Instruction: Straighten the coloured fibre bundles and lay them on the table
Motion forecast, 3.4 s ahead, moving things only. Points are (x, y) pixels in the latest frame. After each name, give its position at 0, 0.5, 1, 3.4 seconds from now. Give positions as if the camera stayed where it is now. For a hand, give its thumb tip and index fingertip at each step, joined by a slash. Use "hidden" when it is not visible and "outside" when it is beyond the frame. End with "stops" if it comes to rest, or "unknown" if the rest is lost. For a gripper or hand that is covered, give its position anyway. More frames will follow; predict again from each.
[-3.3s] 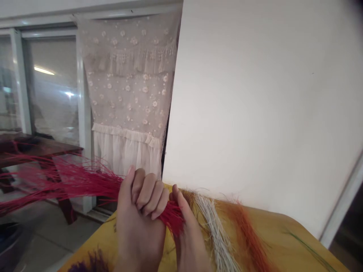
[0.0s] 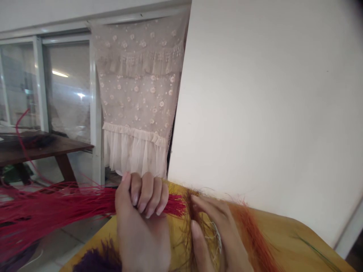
crimson fibre bundle: (82, 204) (85, 194) (110, 172) (101, 179)
left hand: (140, 173)/(135, 202) (141, 169)/(140, 198) (164, 163)/(163, 189) (160, 163)/(161, 190)

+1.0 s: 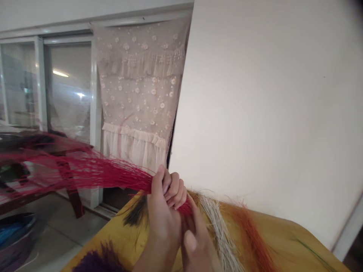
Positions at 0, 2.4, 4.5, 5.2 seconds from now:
crimson fibre bundle: (113, 175) (105, 181) hidden (350, 224)
right hand: (184, 224)/(188, 195) (192, 235)/(193, 193) unknown

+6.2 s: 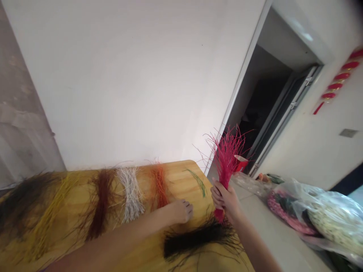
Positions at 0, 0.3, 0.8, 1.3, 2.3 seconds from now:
crimson fibre bundle: (225, 174) (229, 180) (193, 186) (162, 178) (157, 159)
left hand: (191, 219)/(193, 215) (195, 195)/(194, 193) (169, 180)/(169, 181) (139, 174)/(142, 173) (132, 170)/(134, 173)
right hand: (212, 177)/(220, 195) (215, 183)/(222, 200) (176, 192)/(171, 197) (140, 186)/(140, 196) (138, 162)/(135, 170)

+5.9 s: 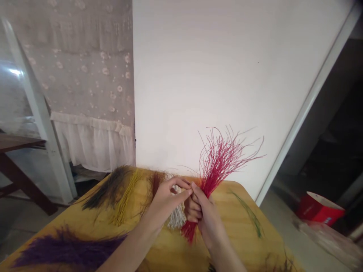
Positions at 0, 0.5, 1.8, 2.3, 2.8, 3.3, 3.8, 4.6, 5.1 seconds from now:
crimson fibre bundle: (209, 185) (202, 181) (232, 175) hidden hidden hidden (232, 209) (231, 205) (231, 205)
left hand: (192, 188)/(190, 191) (194, 184)/(192, 186) (244, 173)/(242, 173) unknown
right hand: (193, 182)/(199, 203) (194, 179)/(193, 200) (230, 184)/(229, 185) (251, 199)/(253, 199) (253, 206)/(257, 207) (253, 207)/(257, 207) (254, 206)/(258, 204) (257, 192)/(260, 192) (258, 183)/(256, 179)

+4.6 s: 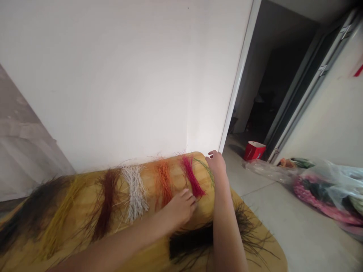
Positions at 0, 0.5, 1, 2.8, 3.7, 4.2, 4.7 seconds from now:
left hand: (193, 211)/(197, 206) (197, 218)/(197, 215) (200, 211)/(200, 208) (184, 191)/(185, 185) (135, 176)/(143, 179) (139, 218)/(141, 214) (148, 213)/(149, 209)
right hand: (205, 156)/(208, 154) (200, 148)/(199, 145) (196, 148)/(196, 144) (193, 169)/(194, 169) (165, 172)/(168, 169) unknown

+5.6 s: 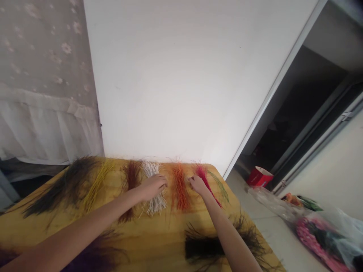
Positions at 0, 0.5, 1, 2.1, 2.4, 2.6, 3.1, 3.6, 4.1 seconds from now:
left hand: (167, 186)/(168, 188) (166, 191)/(168, 185) (169, 192)/(171, 187) (164, 196)/(166, 195) (166, 198)/(169, 195) (166, 197)/(169, 193) (161, 195)/(167, 192) (170, 203)/(173, 200) (175, 200)/(176, 197)
right hand: (186, 180)/(188, 178) (175, 185)/(179, 182) (175, 186)/(180, 183) (179, 189)/(182, 184) (175, 187)/(180, 183) (175, 186)/(179, 181) (178, 187)/(181, 183) stops

